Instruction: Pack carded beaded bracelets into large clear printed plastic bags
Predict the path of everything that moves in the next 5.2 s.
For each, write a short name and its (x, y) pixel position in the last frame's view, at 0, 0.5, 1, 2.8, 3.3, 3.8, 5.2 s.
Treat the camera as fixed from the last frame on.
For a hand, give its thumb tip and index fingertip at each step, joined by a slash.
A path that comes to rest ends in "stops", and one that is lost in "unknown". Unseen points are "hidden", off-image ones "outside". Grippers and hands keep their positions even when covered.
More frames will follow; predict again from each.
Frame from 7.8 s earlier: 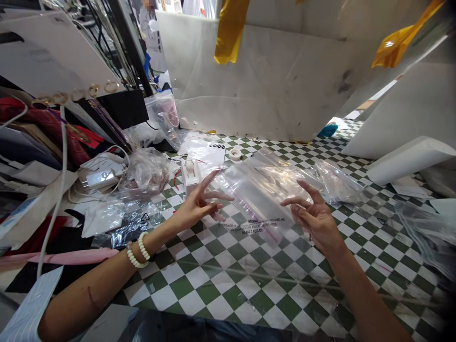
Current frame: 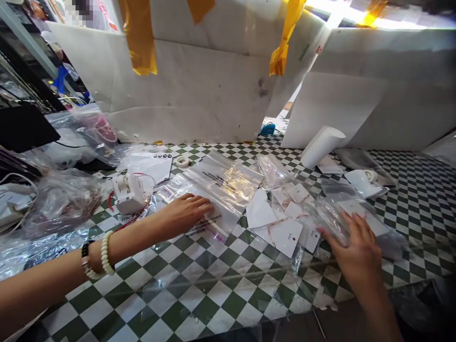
bunch of carded beaded bracelets: (353, 217) (356, 221) (340, 203) (266, 214) (254, 217) (254, 211) (264, 215)
left hand: (200, 214)/(214, 209) (198, 222)/(215, 221) (264, 228)/(258, 186) (245, 209)/(236, 198) (231, 209)/(248, 181) (230, 210)/(231, 196) (218, 192)/(220, 190)
right hand: (331, 223)/(342, 211) (359, 209)/(379, 204) (357, 195)/(374, 177) (280, 220)/(286, 223) (271, 232)/(273, 231) (283, 216)/(287, 214) (280, 222)/(289, 214)

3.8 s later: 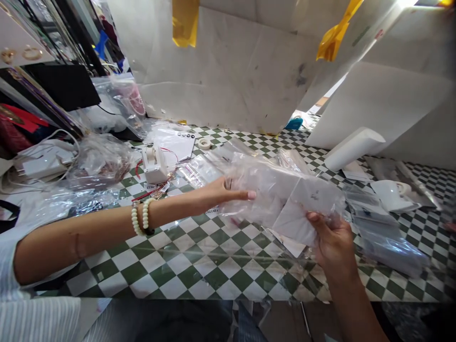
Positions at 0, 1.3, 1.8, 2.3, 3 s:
bunch of carded beaded bracelets: (285, 198) (297, 202) hidden hidden (400, 210)
left hand: (258, 193)/(255, 182) (246, 175)/(246, 174) (215, 190)/(223, 179) unknown

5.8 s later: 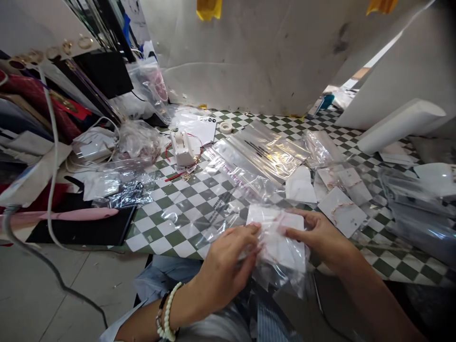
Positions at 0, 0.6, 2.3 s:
large clear printed plastic bag: (227, 221) (238, 229) hidden
bunch of carded beaded bracelets: (278, 242) (244, 199) hidden
left hand: (254, 249)/(261, 247) (311, 305)/(311, 271) (275, 131)/(264, 118)
right hand: (276, 231)/(273, 217) (258, 204)/(259, 207) unknown

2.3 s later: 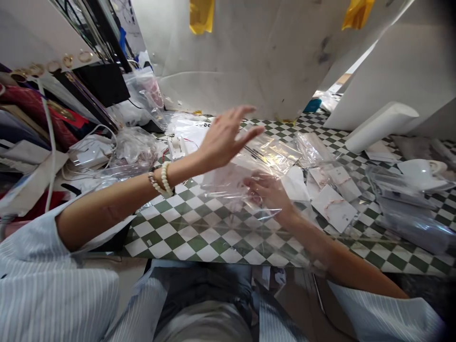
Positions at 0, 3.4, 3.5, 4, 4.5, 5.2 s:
large clear printed plastic bag: hidden (244, 194) (246, 198) (246, 203) (244, 203) (243, 204)
left hand: (266, 134)/(256, 122) (219, 153)/(222, 142) (224, 161)/(228, 147) (223, 158)/(227, 157) (216, 158)/(222, 159) (220, 162)/(221, 159)

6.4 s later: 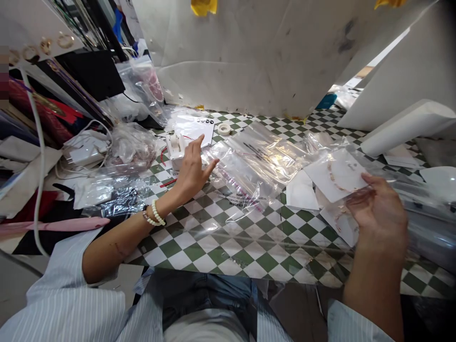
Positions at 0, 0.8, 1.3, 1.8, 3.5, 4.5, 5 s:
bunch of carded beaded bracelets: (337, 174) (338, 173) (336, 173) (336, 173) (332, 175) (332, 181) (249, 203)
left hand: (219, 159)/(207, 134) (231, 168)/(224, 172) (229, 166)/(226, 178) (231, 167)/(227, 179) (227, 163)/(223, 168) (228, 166)/(224, 175) (236, 179)/(234, 183)
right hand: (357, 178)/(363, 172) (356, 181)/(360, 171) (354, 180)/(362, 172) (353, 180)/(360, 172) (349, 180)/(357, 173) (349, 174)/(355, 171) (256, 199)/(249, 200)

